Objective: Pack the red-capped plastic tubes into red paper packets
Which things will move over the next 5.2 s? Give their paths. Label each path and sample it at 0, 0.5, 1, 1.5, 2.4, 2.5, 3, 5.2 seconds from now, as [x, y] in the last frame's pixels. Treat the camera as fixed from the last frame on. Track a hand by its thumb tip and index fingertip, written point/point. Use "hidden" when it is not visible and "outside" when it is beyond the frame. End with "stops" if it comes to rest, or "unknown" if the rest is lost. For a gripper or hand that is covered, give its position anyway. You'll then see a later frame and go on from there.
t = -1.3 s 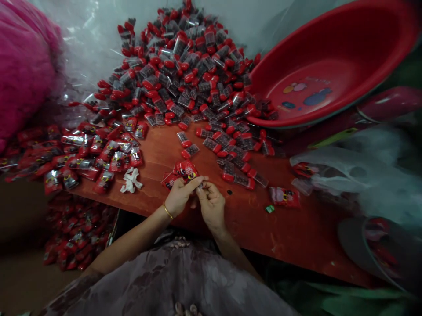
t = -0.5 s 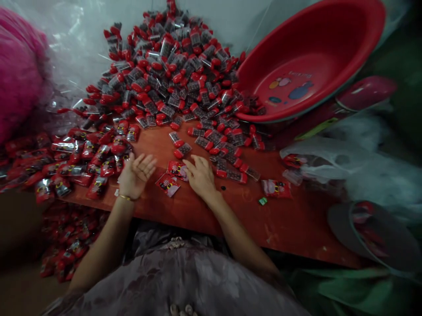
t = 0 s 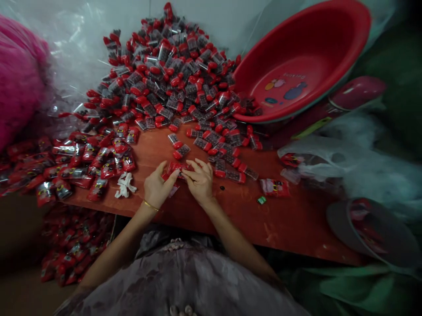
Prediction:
red printed packet: [175, 169] [188, 176] [194, 178] [198, 178] [206, 191] [207, 191] [200, 175] [140, 157]
red-capped plastic tube: [235, 176] [235, 176] [235, 176] [231, 187] [218, 204] [217, 202] [208, 188] hidden
left hand: [176, 173]/[169, 163] [190, 175]/[190, 175] [195, 173]/[191, 174] [198, 172]/[193, 176] [205, 181]/[203, 181] [206, 181]/[204, 182] [208, 183]/[203, 183] unknown
right hand: [183, 172]/[180, 172] [194, 174]/[190, 178] [209, 174]/[202, 173] [236, 193]/[237, 186] [223, 208]/[222, 214] [221, 206]/[221, 212] [210, 194]/[208, 200] [205, 168]/[202, 179]

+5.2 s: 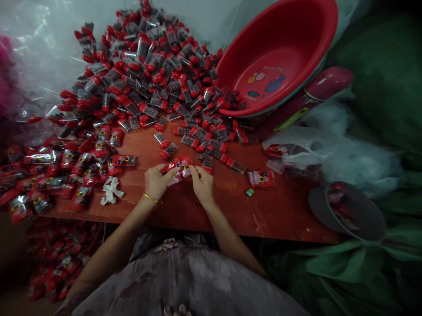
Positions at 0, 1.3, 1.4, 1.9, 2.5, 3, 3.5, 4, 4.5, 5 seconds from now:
red printed packet: [179, 167] [179, 173] [181, 173] [178, 173] [184, 183] [182, 176] [178, 174] [173, 172] [169, 174] [165, 173]
red-capped plastic tube: [207, 163] [208, 165] [206, 166] [197, 167] [196, 193] [193, 186] [186, 180] [182, 179] [178, 181] [176, 182]
right hand: [192, 167]/[190, 177] [215, 167]/[206, 161] [214, 167]/[206, 160] [203, 172]/[200, 166] [204, 189]/[197, 191] [201, 185]/[195, 182] [193, 180]/[190, 175] [183, 184]/[186, 181] [180, 186]/[182, 181] [178, 187]/[179, 183]

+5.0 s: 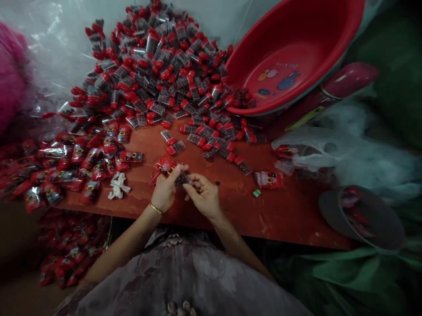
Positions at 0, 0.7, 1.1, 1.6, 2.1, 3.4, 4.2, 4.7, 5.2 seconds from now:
red printed packet: [171, 169] [174, 171] [174, 171] [155, 164] [137, 157] stops
red printed packet: hidden hidden hidden [180, 173] [177, 169] [187, 170] [190, 179] [184, 168] [182, 167]
red-capped plastic tube: hidden hidden hidden hidden [214, 166] [214, 173] [202, 186] [195, 177] hidden
left hand: [183, 167]/[185, 167] [186, 169]/[187, 172] [178, 169]/[181, 173] [149, 155]/[154, 154] [182, 175]/[177, 169] [186, 164]/[182, 171] [195, 172]/[191, 173] [196, 174]/[197, 177] [193, 172]/[191, 182]
right hand: [184, 184]/[186, 180] [188, 183]/[190, 177] [178, 178]/[185, 177] [205, 171]/[210, 161] [185, 177]/[183, 172] [217, 178]/[213, 173] [206, 186]/[200, 186] [197, 181]/[193, 184] [194, 180]/[189, 181]

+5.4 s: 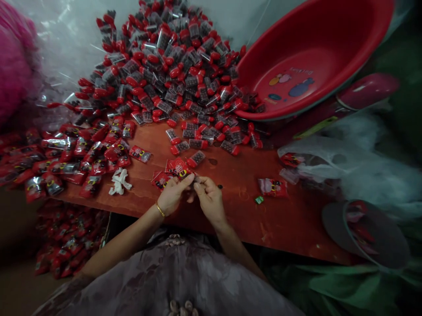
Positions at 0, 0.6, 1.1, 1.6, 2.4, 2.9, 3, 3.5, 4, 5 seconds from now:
red printed packet: [183, 171] [126, 153] [127, 157] stops
red printed packet: hidden [173, 169] [173, 169] [175, 169] [183, 174] [178, 170] [179, 170] [184, 169] [191, 172] [186, 171]
red-capped plastic tube: [196, 160] [196, 160] [196, 160] [196, 160] [196, 160] [195, 162] [197, 165] [214, 183] [211, 189] [202, 184]
left hand: [195, 175]/[197, 182] [119, 149]/[136, 147] [167, 168]/[162, 161] [177, 169]/[175, 165] [183, 172]/[181, 171] [174, 161]/[165, 172] [175, 161]/[167, 171] [186, 162]/[183, 167] [193, 165]/[191, 170] [203, 174]/[198, 175]
right hand: [194, 183]/[194, 183] [178, 170]/[178, 162] [180, 171]/[178, 167] [182, 172]/[179, 169] [190, 172]/[185, 178] [201, 165]/[195, 157] [201, 168]/[197, 162] [224, 182]/[210, 182] [215, 197]/[210, 181] [201, 187]/[200, 172]

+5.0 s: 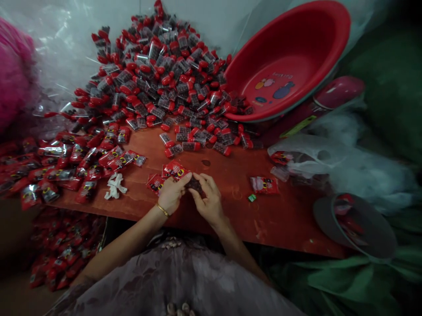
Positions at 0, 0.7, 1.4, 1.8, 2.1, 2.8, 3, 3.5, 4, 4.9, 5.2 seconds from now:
red printed packet: [178, 172] [172, 171] [141, 168] [123, 166] stops
red printed packet: hidden hidden [174, 173] [170, 173] [172, 170] [177, 173] [178, 174] [182, 173] [181, 174] [188, 182] [185, 173]
red-capped plastic tube: [222, 148] [222, 148] [208, 160] [210, 168] [210, 168] [210, 168] [210, 168] [211, 178] [214, 171] [200, 190] [197, 183]
left hand: [194, 174]/[190, 175] [183, 174]/[185, 174] [124, 151]/[134, 151] [166, 177]/[163, 169] [169, 171]/[165, 163] [178, 170]/[177, 173] [179, 168]/[176, 169] [182, 167]/[179, 173] [182, 169]/[179, 171] [188, 175]/[187, 174] [194, 181]/[188, 183]
right hand: [192, 187]/[191, 172] [181, 177]/[187, 180] [203, 161]/[204, 154] [176, 173]/[171, 171] [178, 173]/[174, 173] [184, 171]/[182, 180] [187, 167]/[183, 173] [207, 181]/[212, 172] [208, 172]/[218, 169] [201, 193]/[195, 192] [194, 187]/[192, 188]

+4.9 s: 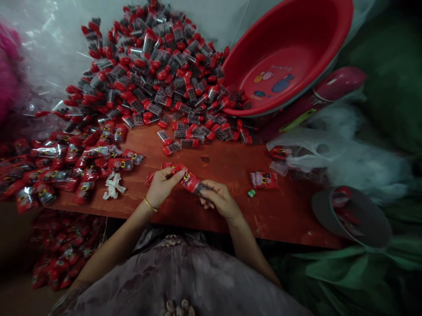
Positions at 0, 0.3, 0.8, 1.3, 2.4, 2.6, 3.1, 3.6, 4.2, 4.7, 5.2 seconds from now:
red printed packet: [188, 180] [185, 171] [175, 169] [165, 165] [123, 151] [134, 143] stops
red printed packet: hidden hidden hidden hidden [173, 171] [173, 171] [168, 171] [175, 172] [180, 170] [183, 170] [187, 177]
red-capped plastic tube: [200, 188] [197, 181] [186, 179] hidden hidden hidden hidden hidden hidden hidden hidden
red-capped plastic tube: hidden hidden hidden hidden hidden hidden [211, 171] [211, 171] [211, 171] [211, 177] [205, 195]
left hand: [187, 173]/[187, 172] [194, 179]/[188, 181] [187, 170]/[186, 171] [170, 171]/[171, 175] [123, 154]/[136, 154] [159, 168]/[160, 165] [171, 175]/[168, 164] [176, 173]/[178, 171] [180, 167]/[174, 172] [181, 167]/[175, 173] [184, 170]/[179, 177]
right hand: [201, 191]/[195, 189] [194, 185]/[192, 186] [185, 184]/[187, 182] [160, 181]/[173, 185] [164, 148]/[163, 139] [184, 158]/[182, 149] [176, 172]/[171, 170] [182, 170]/[179, 169] [194, 167]/[189, 169] [209, 180]/[213, 179] [201, 197]/[203, 195]

